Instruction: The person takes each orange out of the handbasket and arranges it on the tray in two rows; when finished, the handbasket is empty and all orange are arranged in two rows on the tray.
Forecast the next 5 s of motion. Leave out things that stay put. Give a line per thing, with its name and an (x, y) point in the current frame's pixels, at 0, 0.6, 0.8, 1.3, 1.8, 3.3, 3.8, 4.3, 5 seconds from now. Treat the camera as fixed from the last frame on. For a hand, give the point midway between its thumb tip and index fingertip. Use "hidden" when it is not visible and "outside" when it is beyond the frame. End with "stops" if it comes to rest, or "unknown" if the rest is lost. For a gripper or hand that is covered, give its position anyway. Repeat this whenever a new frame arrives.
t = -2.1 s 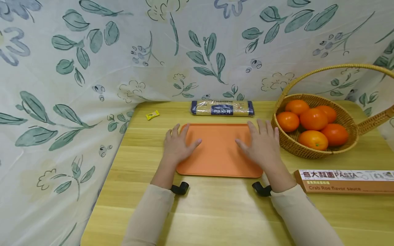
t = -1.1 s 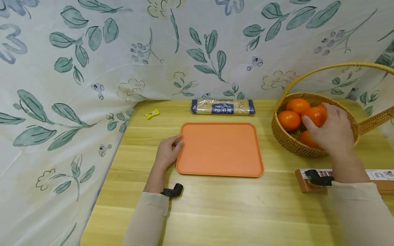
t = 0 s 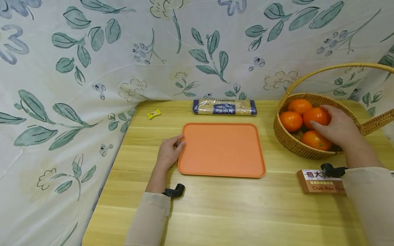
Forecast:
orange: (316, 118) (316, 118) (317, 117) (312, 111) (275, 125) (191, 128) stops
right hand: (322, 112) (321, 112) (321, 110) (315, 106) (275, 122) (194, 126) (193, 126) (195, 126) (219, 124)

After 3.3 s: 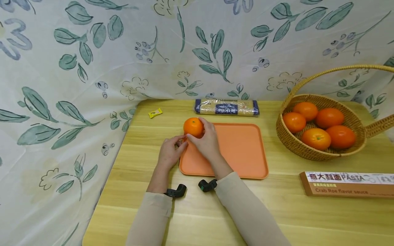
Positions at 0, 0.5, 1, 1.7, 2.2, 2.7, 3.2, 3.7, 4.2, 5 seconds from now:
orange: (316, 139) (316, 139) (316, 139) (316, 139) (316, 139) (316, 139) (318, 139) (317, 139) (317, 138) (308, 129)
right hand: (196, 126) (196, 125) (197, 125) (222, 123) (254, 137) (309, 137) (325, 140) (315, 140) (317, 140) (308, 130)

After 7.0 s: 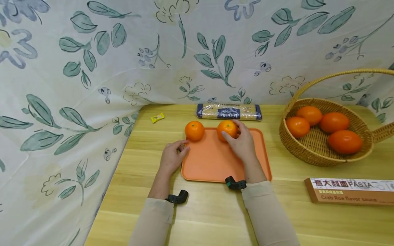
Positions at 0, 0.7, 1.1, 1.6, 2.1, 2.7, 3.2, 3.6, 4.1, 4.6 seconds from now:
right hand: (231, 126) (230, 127) (235, 127) (244, 139) (257, 153) (307, 147) (335, 138) (337, 141) (339, 140) (342, 138)

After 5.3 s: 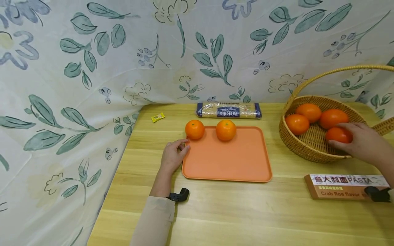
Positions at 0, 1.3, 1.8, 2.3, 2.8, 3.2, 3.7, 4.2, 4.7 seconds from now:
orange: (340, 137) (303, 140) (274, 145) (259, 135) (256, 128) stops
right hand: (339, 134) (300, 140) (274, 140) (261, 131) (258, 124) (258, 126) (259, 128) (259, 128) (261, 125)

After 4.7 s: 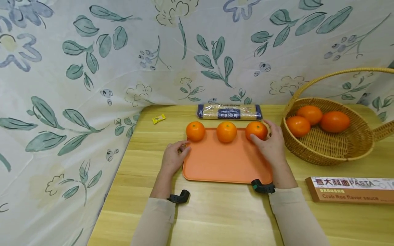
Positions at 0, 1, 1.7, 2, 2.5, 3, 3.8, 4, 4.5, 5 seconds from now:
orange: (298, 126) (298, 126) (298, 126) (298, 125) (297, 125) (297, 124) (304, 121) (306, 121) (288, 133) (261, 147)
right hand: (261, 127) (286, 133) (303, 123) (299, 125) (297, 125) (298, 125) (305, 119) (306, 119) (287, 130) (263, 145)

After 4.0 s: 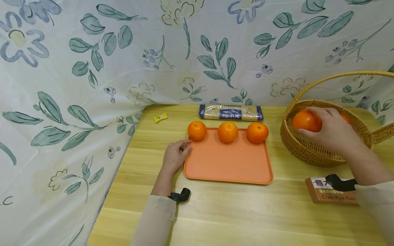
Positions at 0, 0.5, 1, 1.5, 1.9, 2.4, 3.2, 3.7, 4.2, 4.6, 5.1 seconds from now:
orange: (307, 122) (290, 133) (262, 147) (235, 152) (216, 152) (201, 160) (195, 167) stops
right hand: (307, 121) (289, 131) (264, 145) (238, 152) (221, 151) (206, 161) (201, 168) (199, 167) (200, 165) (208, 159) (230, 160)

